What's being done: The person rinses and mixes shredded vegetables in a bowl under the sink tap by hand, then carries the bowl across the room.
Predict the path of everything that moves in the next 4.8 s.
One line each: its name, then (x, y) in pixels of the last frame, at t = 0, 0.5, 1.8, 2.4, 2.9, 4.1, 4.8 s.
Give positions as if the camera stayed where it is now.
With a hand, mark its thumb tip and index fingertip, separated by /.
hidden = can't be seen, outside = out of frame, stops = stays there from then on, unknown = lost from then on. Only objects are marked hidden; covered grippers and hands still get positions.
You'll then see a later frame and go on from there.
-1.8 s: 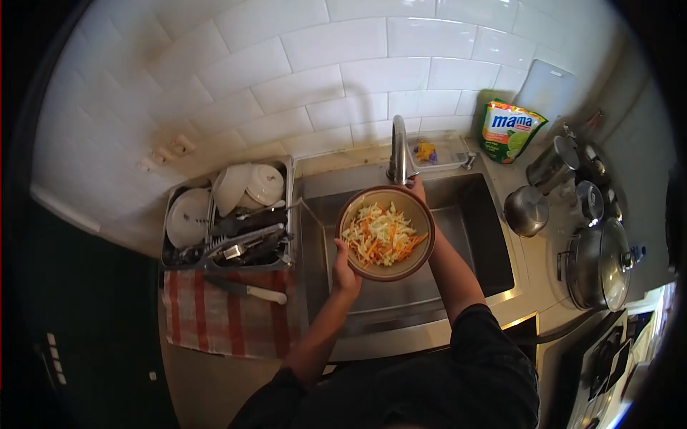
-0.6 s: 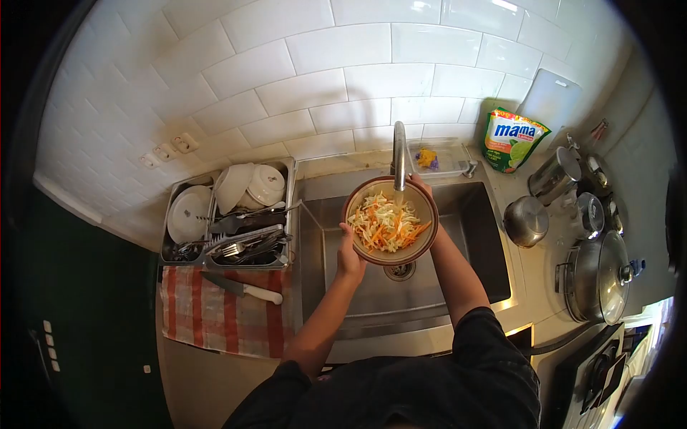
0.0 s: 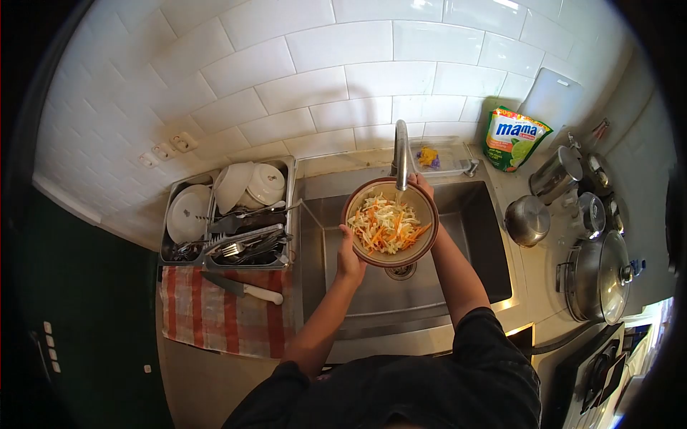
brown-rimmed ceramic bowl: (390, 221) (389, 222) (385, 223) (388, 226) hidden (399, 236) (400, 237)
shredded cabbage and carrot: (387, 224) (386, 224) (381, 225) (386, 226) hidden (382, 236) (383, 238)
right hand: (412, 174)/(410, 183) (413, 174)/(410, 183) (439, 184)/(438, 180) (432, 185)/(428, 186) (412, 175)/(409, 188) (388, 251)/(377, 229) (390, 252)/(379, 236)

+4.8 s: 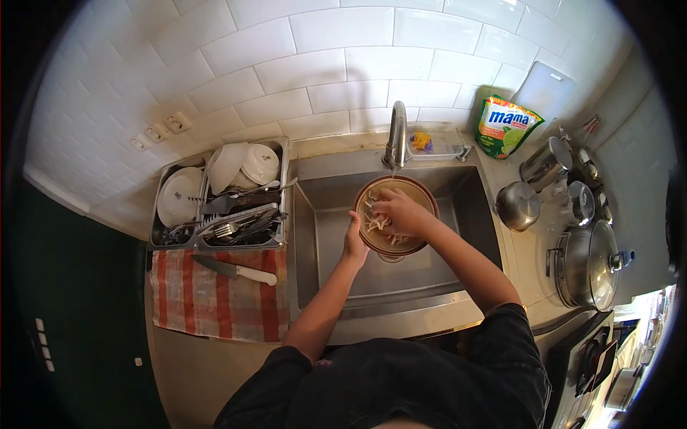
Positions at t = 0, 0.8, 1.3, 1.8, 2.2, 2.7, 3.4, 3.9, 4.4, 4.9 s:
brown-rimmed ceramic bowl: (395, 216) (392, 217) (390, 203) (384, 202) (384, 207) (381, 228) (369, 250) (369, 250) (370, 251) (368, 245)
shredded cabbage and carrot: (379, 216) (382, 225) (373, 205) (378, 205) (372, 209) (376, 231) (363, 254) (358, 257) (357, 255) (360, 251)
left hand: (348, 210)/(369, 206) (345, 211)/(364, 206) (346, 205)/(362, 200) (342, 204)/(356, 198) (341, 207)/(358, 202) (337, 224)/(355, 219) (321, 246)/(343, 238) stops
right hand: (386, 230)/(375, 214) (384, 229)/(373, 210) (382, 212)/(373, 187) (390, 208)/(374, 187) (377, 222)/(370, 199) (377, 226)/(372, 202) (370, 251)/(356, 223) (359, 261)/(349, 246) (370, 268)/(346, 247) (372, 241)/(352, 227)

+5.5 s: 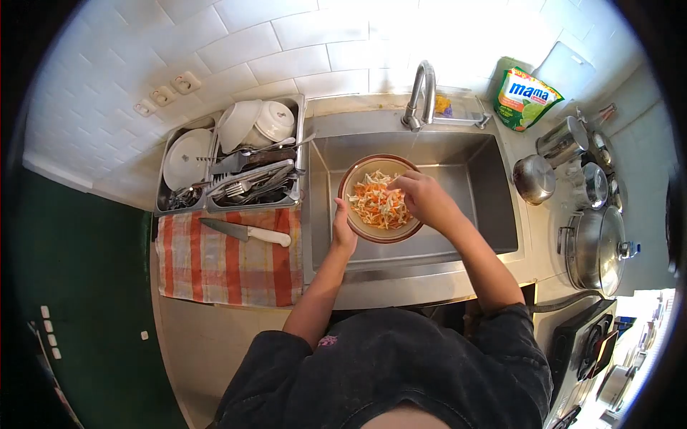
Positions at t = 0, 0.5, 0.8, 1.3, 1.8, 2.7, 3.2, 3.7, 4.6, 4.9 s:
brown-rimmed ceramic bowl: (383, 198) (381, 195) (382, 196) (383, 198) (381, 198) (389, 196) (389, 193) (401, 187) (398, 180) (375, 180)
shredded cabbage and carrot: (380, 201) (371, 194) (375, 194) (376, 193) (376, 193) (379, 191) (377, 187) (379, 182) (374, 174) (372, 176)
left hand: (334, 197)/(355, 189) (333, 201)/(350, 188) (335, 202)/(350, 190) (338, 202)/(349, 189) (339, 200)/(351, 193) (352, 195)/(359, 184) (351, 191)/(359, 180) (376, 188)/(372, 170) (377, 181)/(366, 161) (328, 174)/(342, 165)
right hand: (407, 196)/(392, 183) (378, 200)/(391, 170) (386, 190)/(408, 167) (378, 194)/(403, 172) (378, 194)/(403, 173) (383, 193)/(405, 173) (381, 190)/(393, 168) (382, 187)/(394, 164) (378, 179)/(389, 156) (380, 176)/(388, 153)

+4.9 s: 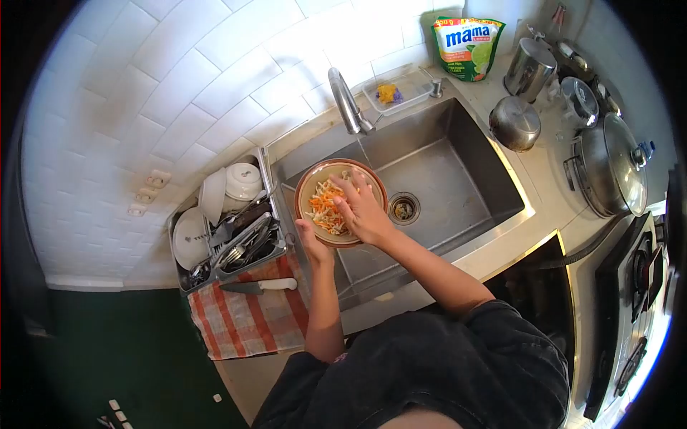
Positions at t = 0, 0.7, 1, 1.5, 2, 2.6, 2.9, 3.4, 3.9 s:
brown-rimmed ceramic bowl: (341, 203) (370, 179) (367, 177) (352, 165) (352, 165) (355, 165) (360, 165) (362, 166) (357, 174)
shredded cabbage and carrot: (330, 205) (360, 184) (367, 178) (351, 167) (351, 168) (354, 168) (360, 169) (361, 170) (356, 177)
left hand: (293, 218)/(307, 202) (327, 194)/(345, 180) (322, 193)/(339, 179) (302, 184)/(322, 168) (301, 186)/(321, 169) (302, 184)/(324, 167) (308, 183)/(329, 167) (309, 184)/(331, 168) (304, 192)/(325, 175)
right hand: (337, 202)/(337, 176) (372, 181)/(375, 174) (386, 122)/(388, 123) (370, 125)/(371, 121) (367, 122)/(373, 125) (366, 116)/(369, 123) (366, 116)/(369, 123) (378, 107)/(369, 122) (407, 109)/(403, 107)

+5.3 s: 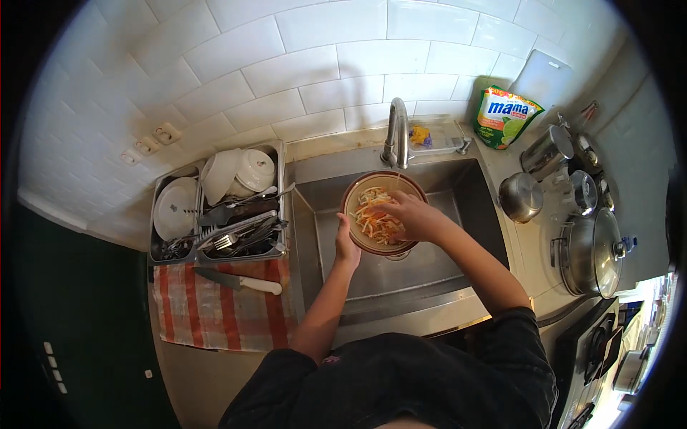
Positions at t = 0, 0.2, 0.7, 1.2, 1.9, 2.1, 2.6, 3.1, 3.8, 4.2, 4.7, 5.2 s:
brown-rimmed ceramic bowl: (384, 213) (386, 215) (388, 219) (385, 224) (373, 241) stops
shredded cabbage and carrot: (378, 217) (377, 217) (381, 220) (380, 226) (359, 248) (358, 249) (360, 246) (357, 250) (360, 249) (357, 254) stops
left hand: (337, 213)/(357, 204) (338, 213)/(360, 204) (338, 217)/(360, 209) (333, 222)/(356, 213) (316, 238)/(341, 225) unknown
right hand: (393, 234)/(378, 210) (392, 232)/(373, 209) (391, 229)/(374, 200) (398, 230)/(376, 211) (377, 261)/(350, 232) (379, 252)/(352, 235) (369, 235)/(366, 214) (368, 246)/(358, 222) (373, 254)/(355, 228) (371, 245)/(349, 224) (376, 251)/(356, 223) (366, 236)/(356, 224)

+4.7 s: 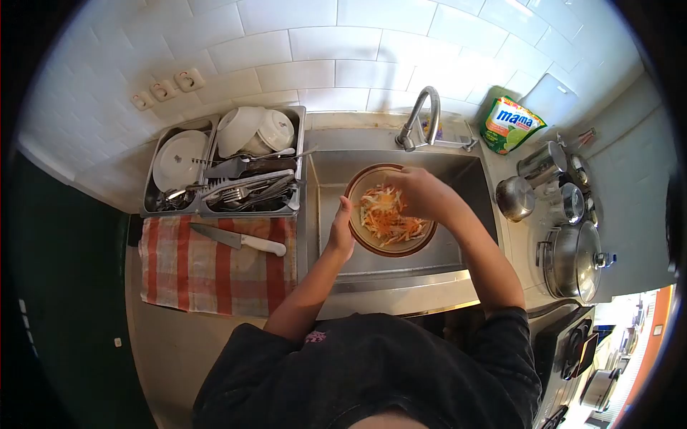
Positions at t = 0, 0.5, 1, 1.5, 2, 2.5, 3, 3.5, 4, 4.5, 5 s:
brown-rimmed ceramic bowl: (391, 210) (390, 209) (390, 209) (391, 210) (392, 212) (391, 211) (389, 211) (388, 212) (386, 213) (372, 221) (374, 219)
shredded cabbage and carrot: (388, 214) (388, 213) (388, 213) (390, 214) (385, 219) (388, 213) (387, 213) (387, 213) (378, 208) (369, 212) (369, 212)
right hand: (400, 213)/(385, 185) (396, 196)/(388, 184) (400, 198)/(391, 185) (405, 195)/(395, 195) (398, 224)/(375, 200) (399, 202)/(388, 188) (398, 194)/(392, 194) (401, 206)/(399, 191) (375, 211)/(393, 180) (366, 225)/(382, 194) (372, 218)/(397, 193)

